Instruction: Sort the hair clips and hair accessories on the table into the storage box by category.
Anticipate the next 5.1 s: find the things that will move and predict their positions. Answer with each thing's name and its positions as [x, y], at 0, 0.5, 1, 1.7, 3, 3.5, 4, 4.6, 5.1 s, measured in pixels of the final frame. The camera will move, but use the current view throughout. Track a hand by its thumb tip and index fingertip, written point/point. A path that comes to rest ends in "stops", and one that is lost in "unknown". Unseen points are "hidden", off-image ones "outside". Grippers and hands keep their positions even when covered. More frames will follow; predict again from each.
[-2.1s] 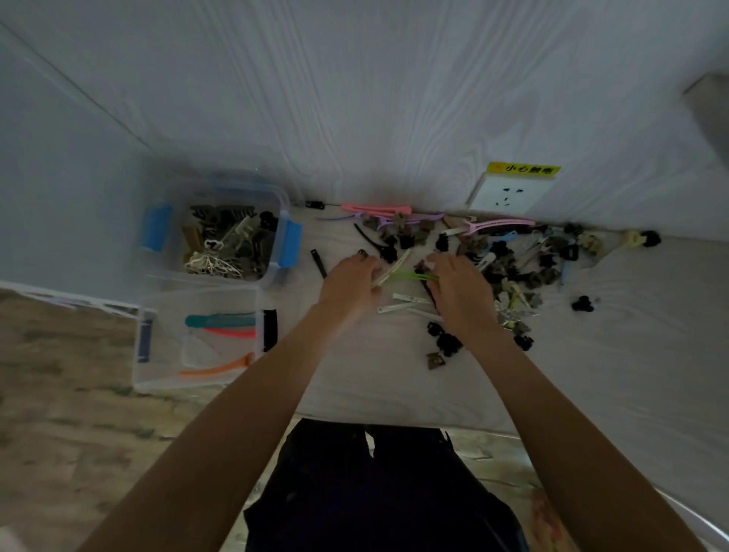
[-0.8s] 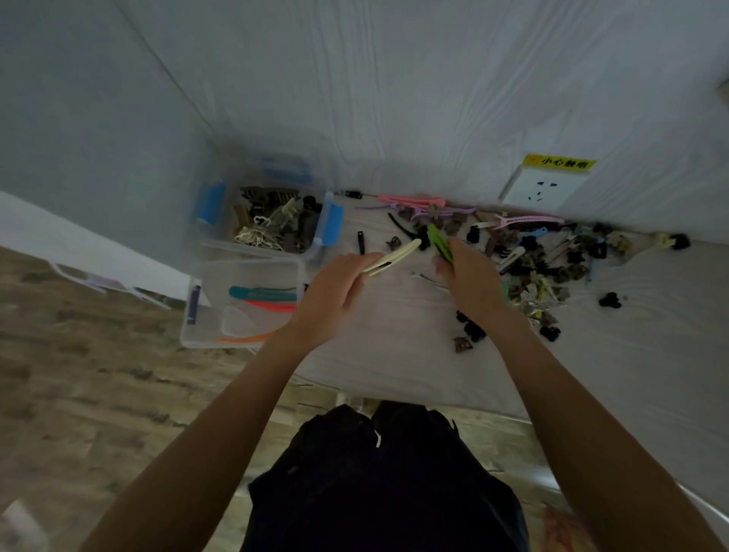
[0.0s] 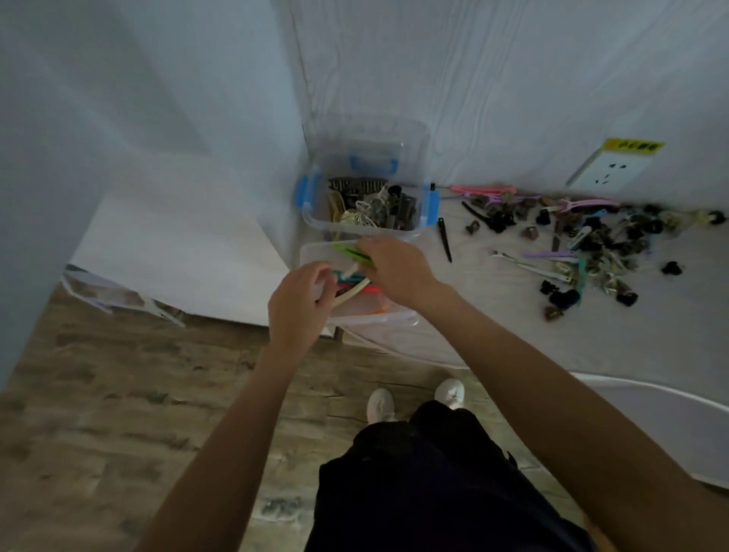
bunch of green, black and white hair clips: [358, 256] [369, 278] [382, 302] stops
slim black hair clip bunched with white clips: [444, 239] [444, 239] [454, 229] [491, 240] [556, 264] [527, 266] [492, 244] [355, 281] hidden
bunch of lilac and mint hair clips: [552, 255] [552, 255] [552, 255] [547, 253] [585, 265] [594, 272] [550, 256] [351, 260] [352, 281]
left hand: [331, 275]/[329, 267] [414, 261]/[419, 245] [466, 262]/[460, 242] [483, 251]/[482, 245] [543, 273]/[545, 257] [503, 266]/[510, 259] [495, 249]/[486, 252] [342, 276]/[335, 271] [444, 231]/[453, 213]
right hand: [359, 257]/[358, 248] [445, 267]/[433, 252] [544, 271]/[547, 239] [545, 253]/[538, 253] [590, 274]/[595, 270] [606, 282]/[606, 280] [551, 265]/[561, 280] [364, 248]/[368, 250] [480, 239]/[465, 227]

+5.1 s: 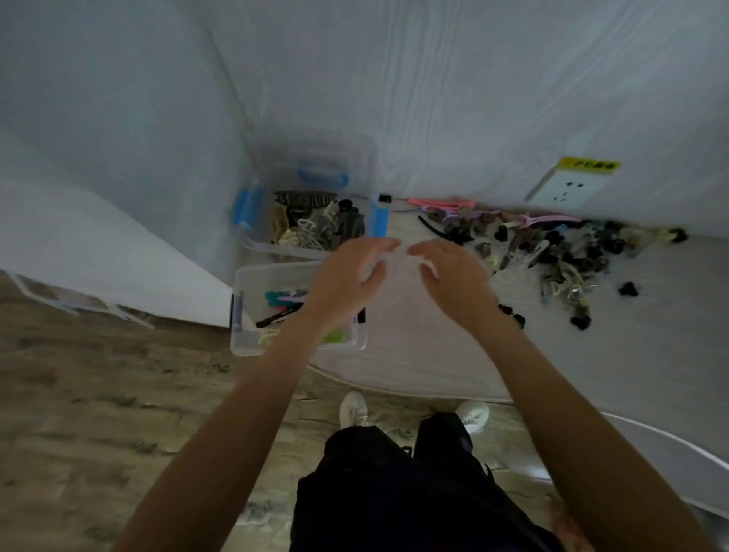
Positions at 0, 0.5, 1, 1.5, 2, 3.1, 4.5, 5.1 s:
bunch of long black hair clips: [386, 198] [386, 198] [440, 209] [440, 216] [453, 236] [443, 239] hidden hidden
bunch of large pink and purple hair clips: [442, 204] [442, 204] [470, 221] [467, 235] [522, 186] [525, 226] [311, 303] [311, 303]
bunch of silver and brown hair clips: hidden hidden hidden hidden hidden hidden [487, 289] [524, 280]
left hand: [383, 258]/[394, 238] [416, 233]/[406, 197] [434, 243]/[443, 208] [427, 223]/[425, 216] [442, 244]/[448, 232] [442, 243]/[429, 239] [466, 289]/[470, 268] [519, 281]/[518, 277]
right hand: [425, 264]/[411, 250] [457, 226]/[452, 212] [496, 236]/[492, 220] [473, 245]/[483, 230] [526, 193]/[526, 192] [514, 220]/[523, 241] [535, 310]/[528, 295] [580, 296]/[584, 293]

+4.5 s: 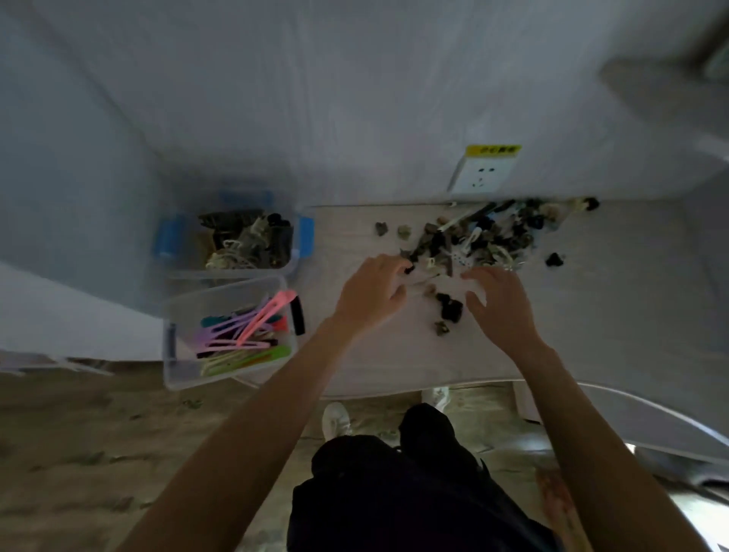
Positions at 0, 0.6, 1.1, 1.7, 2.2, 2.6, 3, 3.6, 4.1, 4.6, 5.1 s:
bunch of silver and brown hair clips: [424, 280] [461, 266] [445, 267] [430, 271] [450, 242] [456, 244] [441, 257] [421, 234] [465, 240] [455, 257] [449, 258]
bunch of white and pale blue hair clips: [470, 239] [470, 239] [470, 239] [471, 247] [475, 256] [485, 259] [475, 257] [453, 237] [498, 248] [496, 238] [464, 228]
left hand: [403, 283]/[406, 262] [458, 268]/[457, 264] [441, 271]/[432, 262] [429, 270]/[425, 272] [445, 242]/[429, 248] [454, 247]/[437, 242] [438, 255]/[427, 260] [412, 240]/[408, 238] [463, 249]/[455, 227] [453, 262]/[440, 255] [449, 260]/[435, 251]
right hand: [473, 293]/[465, 280] [514, 274]/[519, 270] [501, 277]/[496, 274] [488, 243]/[475, 229] [496, 263]/[485, 248] [498, 252]/[489, 253] [497, 256]/[485, 244] [465, 236]/[459, 225] [501, 249]/[505, 250] [505, 243]/[505, 240] [469, 229]/[477, 237]

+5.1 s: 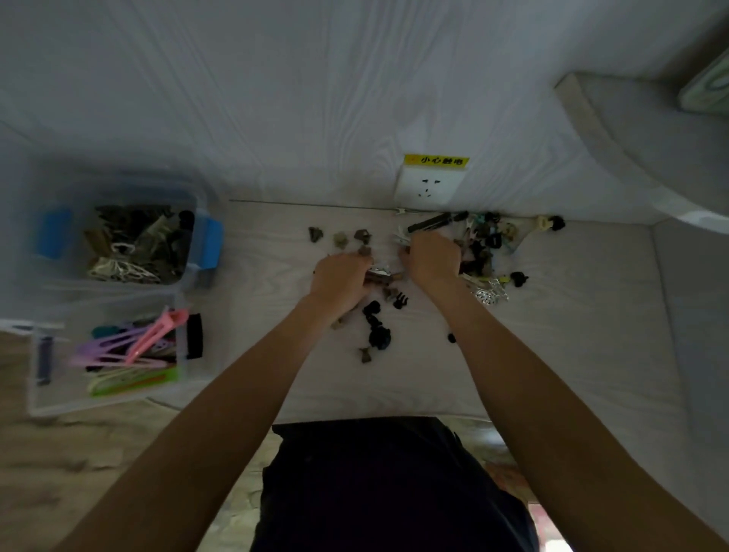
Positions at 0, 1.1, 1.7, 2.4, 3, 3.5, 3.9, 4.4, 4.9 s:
bunch of silver and brown hair clips: [382, 274] [100, 329] [103, 330] hidden hidden hidden hidden hidden hidden
bunch of white and pale blue hair clips: [404, 239] [122, 306] [84, 342] hidden hidden hidden hidden hidden hidden
bunch of pale pink and black hair clips: hidden hidden hidden hidden hidden [463, 243] [463, 243] [462, 240] [444, 239]
bunch of teal and light blue hair clips: hidden hidden hidden hidden hidden hidden [489, 263] [485, 270] [480, 276]
left hand: [379, 278]/[367, 265] [80, 343]/[82, 314] [70, 359]/[60, 330] [101, 335]/[110, 320] [440, 289]/[442, 250] [449, 297]/[457, 270] [438, 285]/[438, 261] [455, 248]/[450, 248] [449, 233]/[436, 227]
right hand: [407, 243]/[417, 251] [108, 317]/[133, 305] [173, 339]/[156, 323] [156, 319]/[166, 313] [485, 310]/[517, 277] [487, 296]/[485, 285] [491, 290]/[490, 291] [475, 264]/[475, 249] [489, 280]/[482, 272]

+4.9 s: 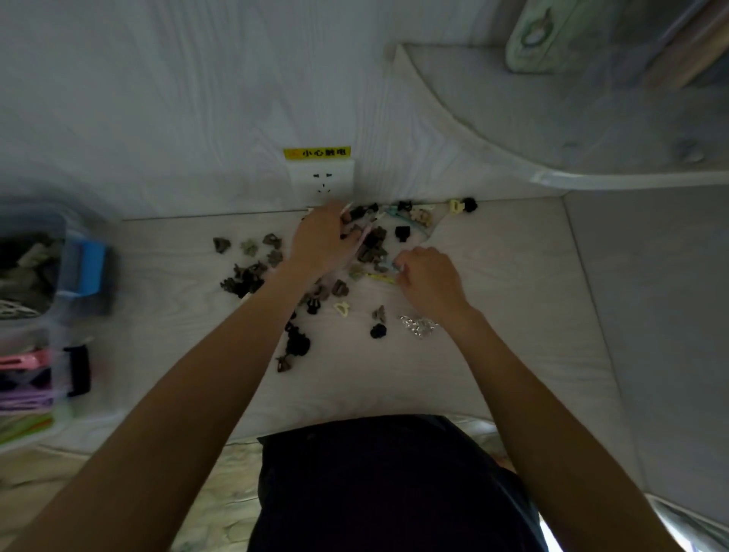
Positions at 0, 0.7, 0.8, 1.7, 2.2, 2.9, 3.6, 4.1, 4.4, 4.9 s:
bunch of pale pink and black hair clips: [358, 233] [354, 245] [353, 247] [328, 215] [361, 226] [245, 253] outside hidden hidden hidden
bunch of teal and light blue hair clips: [394, 266] [418, 237] [432, 226] [393, 203] [407, 230] [339, 248] outside outside outside outside
thin pale metal hair clip: hidden hidden hidden hidden hidden hidden hidden hidden [316, 222] [394, 205]
left hand: [357, 226]/[345, 222] [359, 254]/[345, 227] [355, 260]/[345, 233] [325, 217]/[317, 209] [353, 227]/[342, 213] [235, 262]/[228, 260] outside outside [148, 314]/[155, 276] [288, 249]/[304, 237]
right hand: [403, 268]/[398, 262] [421, 245]/[420, 240] [440, 231]/[436, 222] [411, 211]/[404, 210] [411, 235]/[407, 222] [361, 252]/[353, 241] outside outside [237, 301]/[237, 263] [415, 223]/[416, 205]

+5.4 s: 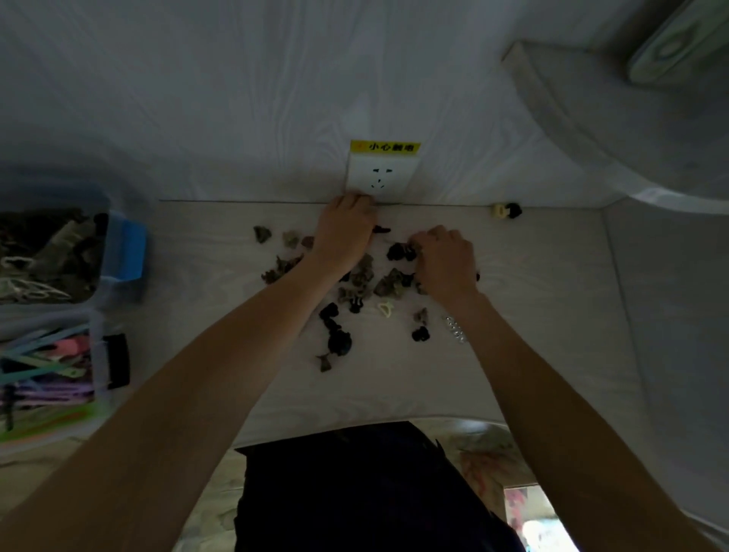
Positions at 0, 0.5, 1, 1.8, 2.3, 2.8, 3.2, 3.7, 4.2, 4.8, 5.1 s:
flat black hair clip: [379, 229] [362, 238] [344, 245] [333, 253] [329, 247] [261, 211] [24, 335] hidden hidden hidden hidden
thin pale metal hair clip: [426, 219] [402, 233] [363, 250] [351, 258] [359, 247] [331, 251] [10, 314] outside hidden hidden hidden
handful of small claw clips: hidden hidden hidden [320, 319] [320, 319] [320, 319] [320, 319] [320, 319] [320, 319] [295, 315] [298, 319]
left hand: [366, 234]/[364, 220] [329, 262]/[334, 246] [324, 247]/[332, 236] [325, 255]/[323, 245] [318, 247]/[321, 241] [271, 208]/[262, 194] [21, 346]/[30, 323] outside [259, 349]/[234, 266] [288, 330]/[282, 298] [288, 334]/[289, 310]
right hand: [426, 256]/[415, 238] [415, 237]/[419, 242] [372, 239]/[370, 246] [360, 251]/[359, 251] [362, 245]/[361, 241] [330, 248]/[329, 242] [111, 305]/[112, 305] [24, 352]/[9, 345] [313, 366]/[342, 319] [298, 338]/[312, 303] [285, 334]/[303, 311]

